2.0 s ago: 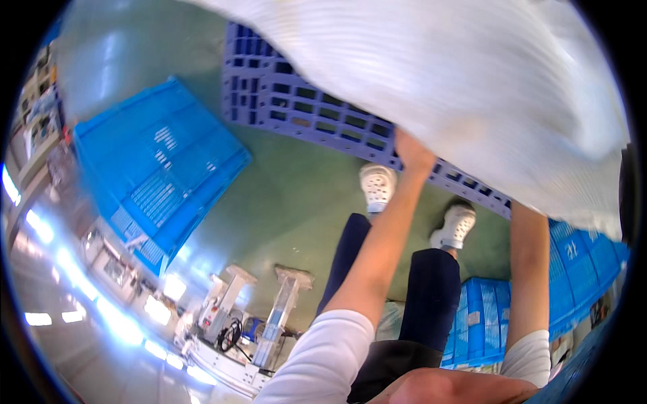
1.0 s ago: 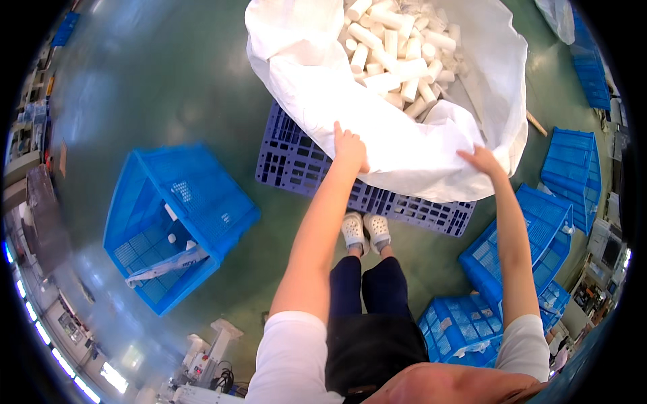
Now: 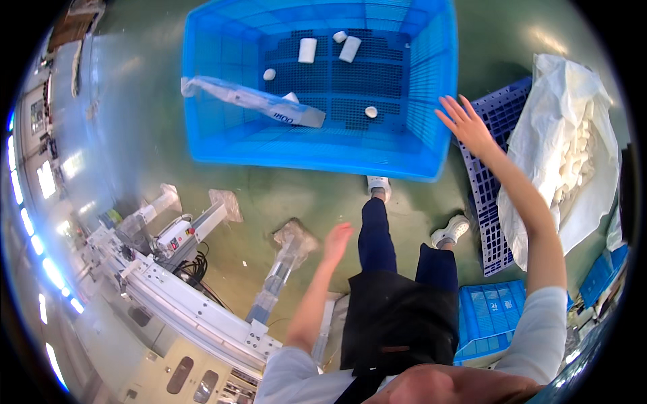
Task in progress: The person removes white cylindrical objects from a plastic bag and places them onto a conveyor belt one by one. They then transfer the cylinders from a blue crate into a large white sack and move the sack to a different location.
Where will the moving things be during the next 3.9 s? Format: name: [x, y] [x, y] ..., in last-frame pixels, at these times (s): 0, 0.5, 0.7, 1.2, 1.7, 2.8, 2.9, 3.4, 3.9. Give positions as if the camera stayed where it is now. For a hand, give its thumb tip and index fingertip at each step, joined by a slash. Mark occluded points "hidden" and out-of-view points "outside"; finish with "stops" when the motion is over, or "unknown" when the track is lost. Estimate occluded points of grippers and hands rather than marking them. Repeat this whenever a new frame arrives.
blue plastic crate with tied strap: [321, 86] [302, 115] [291, 133] [307, 133] [375, 154] [595, 243] [596, 242] [594, 211] [508, 3]
left hand: [350, 233]/[350, 228] [360, 275]/[362, 271] [343, 270]/[352, 263] [267, 285]/[270, 267] [216, 269]/[223, 251] unknown
right hand: [465, 131]/[449, 114] [395, 191]/[373, 174] [260, 249]/[248, 219] [184, 268]/[251, 230] [556, 308]/[537, 274] [530, 344]/[534, 324] [530, 344]/[535, 323] [545, 343]/[550, 323] unknown

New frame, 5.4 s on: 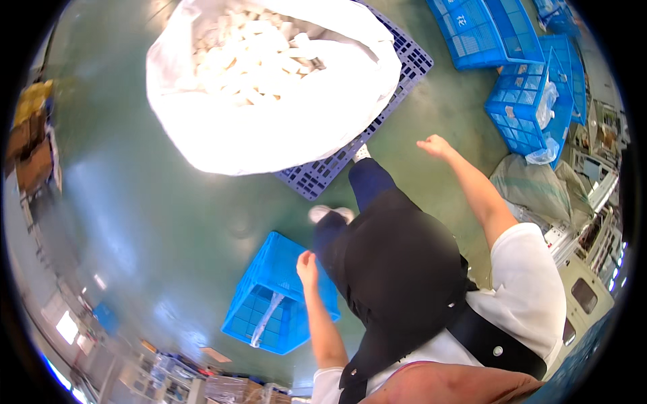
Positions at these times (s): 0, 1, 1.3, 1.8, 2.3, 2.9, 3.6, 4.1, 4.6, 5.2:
large white sack: [271, 81] [297, 65] [291, 61] [278, 59] [333, 44] [283, 88] [192, 86] [217, 95] [232, 104] [214, 94]
left hand: [311, 253]/[308, 250] [319, 166]/[317, 168] [319, 110]/[300, 100] [276, 84]/[269, 85] [419, 99]/[420, 92] [246, 127]/[250, 111] [134, 110]/[133, 105] [170, 153]/[172, 145] [172, 136]/[164, 130] [145, 125]/[152, 117]
right hand: [416, 143]/[425, 148] [417, 23]/[418, 30] [353, 13]/[357, 19] [379, 41]/[378, 46] [447, 73]/[449, 74] [363, 150]/[349, 128] [464, 112]/[467, 104] [316, 126]/[305, 91] [274, 174]/[272, 170] [184, 111]/[200, 102]

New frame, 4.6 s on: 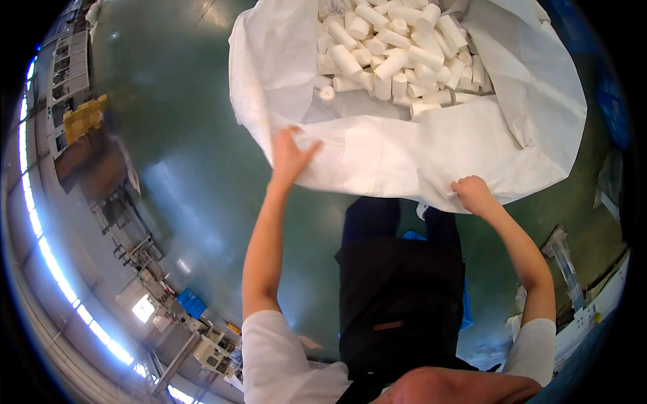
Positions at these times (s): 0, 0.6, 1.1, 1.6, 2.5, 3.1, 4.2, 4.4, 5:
large white sack: [404, 101] [357, 80] [343, 70] [300, 33] [299, 36] [334, 45] outside outside outside
left hand: [320, 147]/[302, 138] [256, 128]/[262, 116] [255, 145]/[268, 132] [227, 31]/[236, 22] [187, 12]/[190, 11] [195, 72]/[194, 67] [198, 42]/[201, 41] outside/[194, 0] outside
right hand: [459, 194]/[457, 190] [326, 109]/[345, 95] [291, 46]/[304, 57] [228, 56]/[235, 55] [432, 177]/[435, 170] [461, 252]/[470, 238] outside/[260, 3] outside outside

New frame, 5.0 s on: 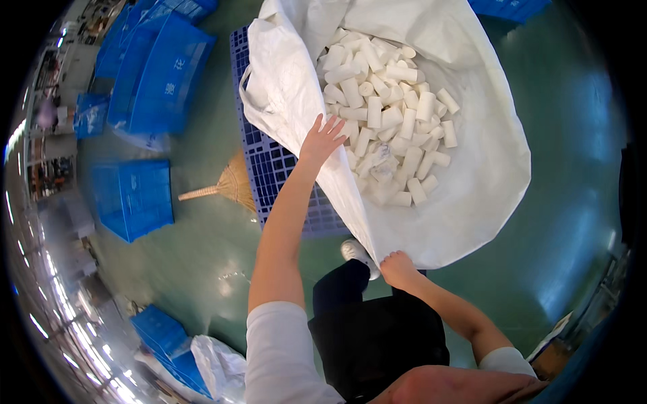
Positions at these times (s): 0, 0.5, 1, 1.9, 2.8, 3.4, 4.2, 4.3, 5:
large white sack: [389, 126] [342, 136] [322, 171] [329, 160] [353, 138] [367, 102] [384, 93] [387, 97] [383, 82]
left hand: [327, 142]/[341, 135] [206, 174]/[205, 173] [184, 228]/[184, 228] [223, 255]/[219, 252] [399, 261]/[391, 230] [458, 257]/[439, 235] [520, 79]/[501, 74] [513, 71]/[499, 72] [494, 19]/[494, 28]
right hand: [387, 273]/[388, 270] [326, 276]/[327, 273] [295, 315]/[298, 312] [395, 323]/[396, 323] [437, 211]/[439, 214] [554, 295]/[556, 285] [584, 196]/[582, 199] [587, 164]/[585, 167] outside

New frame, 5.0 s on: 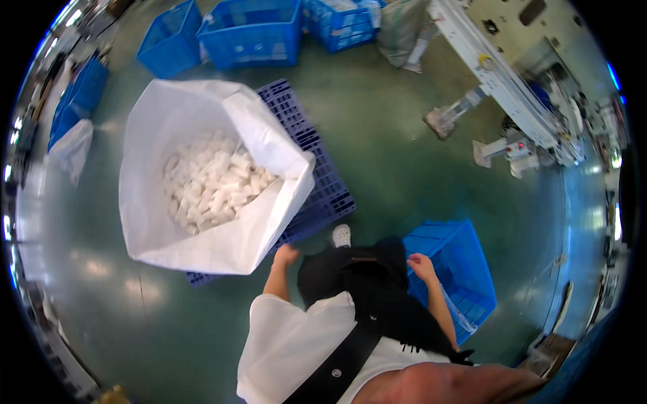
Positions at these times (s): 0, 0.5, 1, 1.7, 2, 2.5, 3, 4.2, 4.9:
large white sack: [212, 177] [212, 177] [235, 172] [256, 164] [247, 156] [265, 145] [302, 175] [266, 159] [265, 125]
left hand: [298, 255]/[293, 257] [313, 209]/[295, 207] [332, 171]/[333, 172] [317, 198]/[312, 194] [309, 236]/[307, 234] [360, 226]/[361, 225] [269, 166]/[266, 171] [306, 185]/[301, 190] [359, 172]/[354, 168]
right hand: [408, 261]/[410, 258] [366, 138]/[373, 136] [231, 104]/[240, 95] [238, 47]/[243, 45] [253, 42]/[256, 41] [296, 52]/[299, 49] [251, 117]/[244, 119] [281, 97]/[271, 98] [443, 247]/[444, 248]

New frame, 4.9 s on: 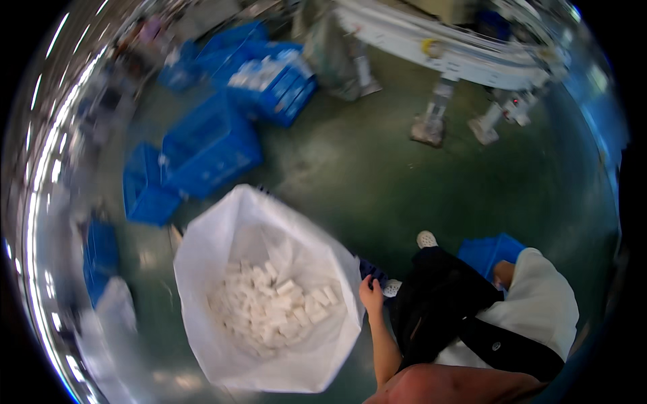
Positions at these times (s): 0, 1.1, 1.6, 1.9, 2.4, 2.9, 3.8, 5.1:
left hand: [374, 282]/[368, 278] [452, 209]/[445, 208] [557, 107]/[555, 109] unknown
right hand: [486, 278]/[489, 276] [561, 174]/[558, 175] [552, 212]/[550, 215] [553, 214]/[551, 215] [594, 116]/[593, 117] [579, 148]/[578, 150] [571, 88]/[571, 90] [564, 71]/[564, 73]

